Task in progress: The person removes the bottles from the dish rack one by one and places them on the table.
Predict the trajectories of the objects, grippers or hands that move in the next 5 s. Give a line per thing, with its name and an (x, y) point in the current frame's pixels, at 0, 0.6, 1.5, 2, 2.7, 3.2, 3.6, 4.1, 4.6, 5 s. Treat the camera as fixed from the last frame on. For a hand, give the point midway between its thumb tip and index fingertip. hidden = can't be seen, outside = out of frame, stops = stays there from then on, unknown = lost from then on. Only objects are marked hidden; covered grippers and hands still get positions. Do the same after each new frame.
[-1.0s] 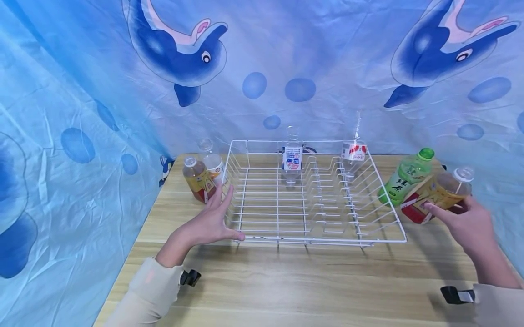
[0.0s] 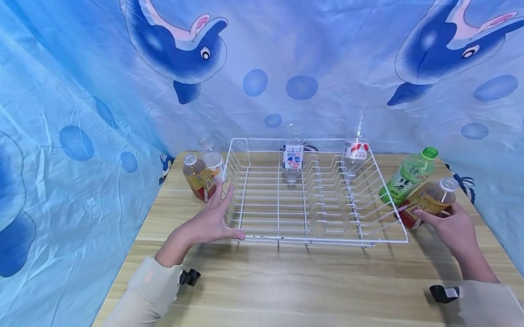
right hand: (426, 205) (425, 203) (449, 193) (449, 180) (407, 158) (362, 154) (334, 149) (317, 149) (307, 147) (297, 148)

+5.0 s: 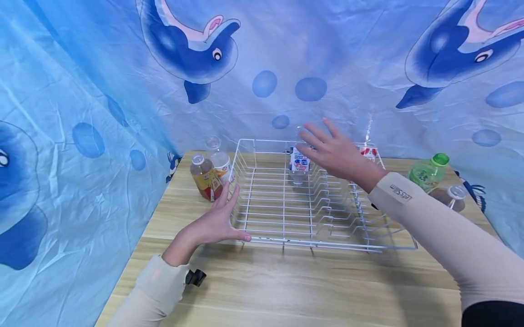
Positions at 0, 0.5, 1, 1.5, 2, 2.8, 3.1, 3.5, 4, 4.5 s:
right hand: (306, 149) (302, 153) (301, 154) (297, 153) (295, 154) (296, 155) (296, 156) (294, 155) (292, 150) (296, 150)

